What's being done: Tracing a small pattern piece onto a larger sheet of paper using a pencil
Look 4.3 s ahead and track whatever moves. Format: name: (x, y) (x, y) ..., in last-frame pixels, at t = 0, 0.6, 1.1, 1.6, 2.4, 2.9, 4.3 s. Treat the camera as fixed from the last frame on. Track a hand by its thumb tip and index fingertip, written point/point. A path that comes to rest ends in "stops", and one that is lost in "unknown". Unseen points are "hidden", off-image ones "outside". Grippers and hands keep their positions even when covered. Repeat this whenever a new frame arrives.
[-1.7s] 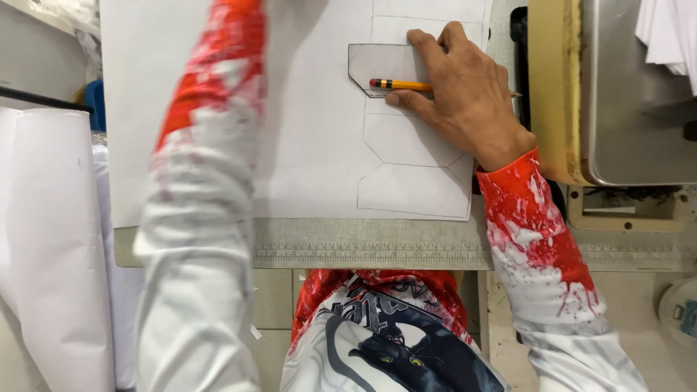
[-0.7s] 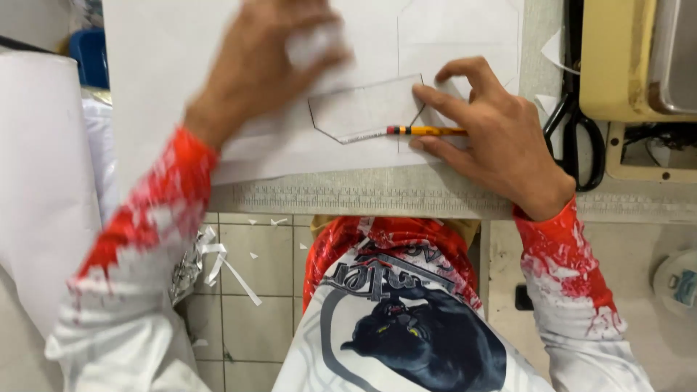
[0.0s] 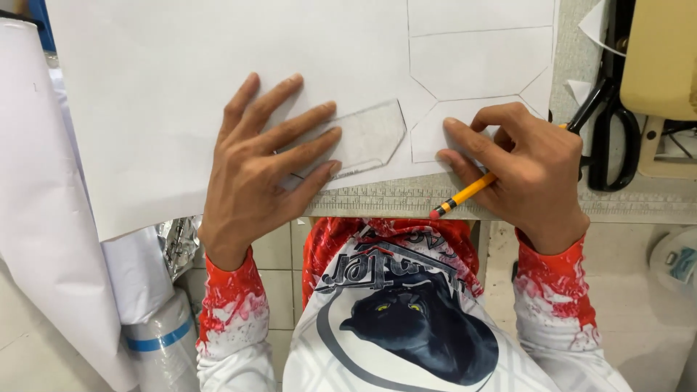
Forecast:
yellow pencil with red eraser: (493, 175) (466, 212) (446, 200) (453, 223) (457, 217) (458, 212) (458, 205)
small translucent pattern piece: (348, 142) (356, 151) (351, 161) (339, 143) (347, 141) (354, 136) (358, 129)
left hand: (342, 161)/(339, 136) (351, 173)/(346, 147) (348, 189)/(349, 164) (326, 149)/(334, 123) (340, 156)/(343, 139) (348, 156)/(351, 139) (354, 151)/(356, 132)
right hand: (440, 150)/(451, 128) (411, 192)/(412, 165) (400, 177)/(401, 149) (398, 207)/(399, 181) (407, 185)/(406, 169) (412, 181)/(411, 163) (416, 182)/(407, 157)

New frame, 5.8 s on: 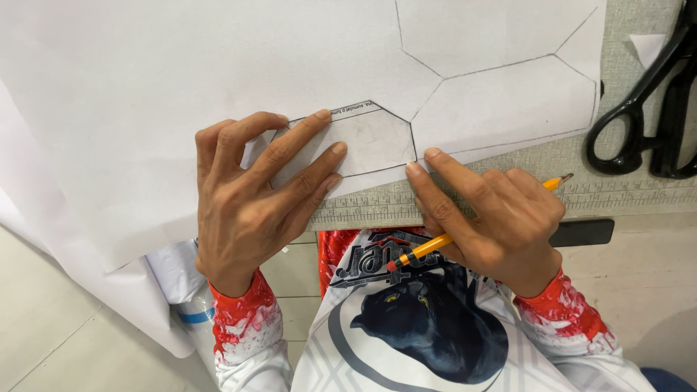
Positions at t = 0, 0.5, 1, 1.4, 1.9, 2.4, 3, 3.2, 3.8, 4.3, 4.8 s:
yellow pencil with red eraser: (476, 223) (479, 221) (479, 221) (479, 221) (477, 221) (476, 223) (447, 170) (446, 166) (447, 165) (515, 69) (253, 74)
left hand: (340, 168)/(342, 149) (340, 165)/(343, 150) (339, 165)/(343, 151) (340, 166)/(343, 150) (340, 168)/(343, 148) (340, 169)/(342, 147) (326, 184)/(327, 160) (333, 182)/(329, 158) (425, 252)/(362, 162) (432, 241)/(359, 166) (423, 236)/(353, 165)
right hand: (422, 197)/(408, 166) (421, 203)/(410, 164) (420, 209)/(410, 164) (421, 195)/(410, 165) (418, 198)/(409, 165) (418, 194)/(408, 167) (385, 148)/(387, 154) (399, 144)/(373, 157) (417, 143)/(370, 158) outside/(445, 39) (229, 114)/(240, 96)

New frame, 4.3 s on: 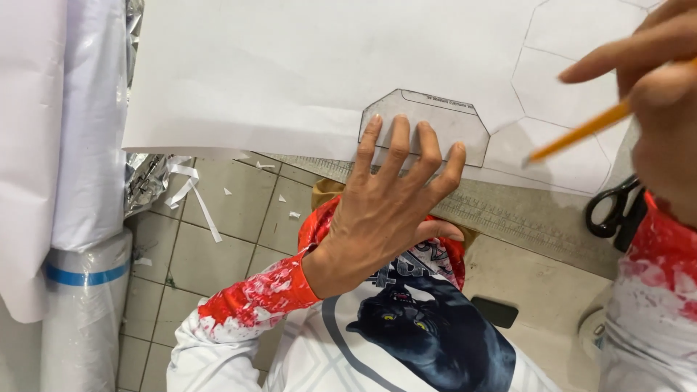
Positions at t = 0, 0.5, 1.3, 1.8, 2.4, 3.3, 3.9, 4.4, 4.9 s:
yellow pencil with red eraser: (621, 112) (459, 24) (449, 31) (487, 24) (519, 47) (583, 113) (592, 153) (595, 187) (620, 129)
left hand: (461, 238)/(458, 143) (451, 233)/(453, 141) (446, 231)/(450, 139) (433, 179)/(451, 140) (429, 177)/(455, 141) (447, 231)/(460, 140) (450, 229)/(462, 143) (451, 231)/(461, 142) (415, 186)/(463, 145)
right hand: (657, 37)/(581, 76) (406, 46)/(422, 38) (397, 52)/(415, 47) (433, 35)/(451, 40) (446, 50)/(464, 53) (519, 105)/(535, 99) (533, 136)/(548, 129) (539, 172)/(555, 159) (628, 147)/(620, 125)

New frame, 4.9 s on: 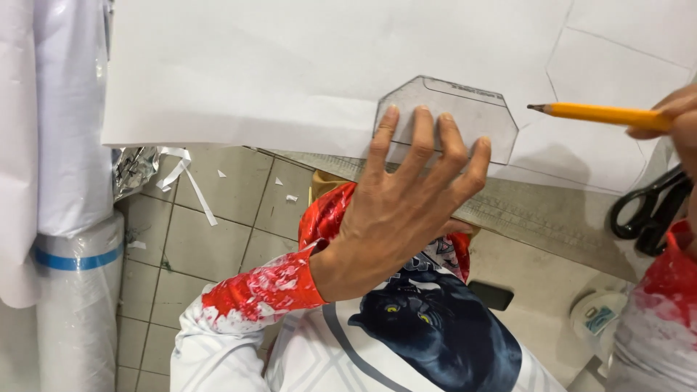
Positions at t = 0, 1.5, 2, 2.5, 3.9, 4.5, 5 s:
yellow pencil with red eraser: (648, 120) (440, 21) outside (441, 26) outside outside (431, 21)
left hand: (427, 181)/(486, 140) (461, 220)/(468, 136) stops
right hand: (655, 140)/(648, 116) (380, 56)/(404, 58) (403, 20)/(425, 14) (385, 56)/(407, 50) (399, 15)/(420, 14) (406, 4)/(426, 8) (382, 44)/(405, 42)

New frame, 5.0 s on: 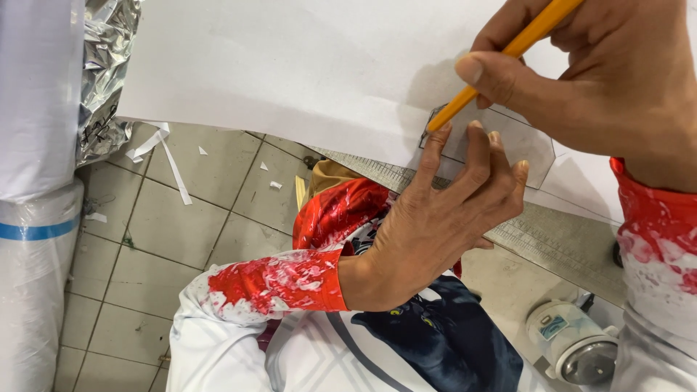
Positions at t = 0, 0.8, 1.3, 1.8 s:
yellow pencil with red eraser: (521, 44) (617, 175) (590, 182) (586, 184)
left hand: (487, 242)/(521, 161) (483, 253)/(533, 164) (474, 186)/(523, 157) (490, 158)/(476, 158)
right hand: (461, 58)/(484, 60) (573, 156)/(589, 153) (558, 167)/(568, 161) (556, 169)/(571, 160)

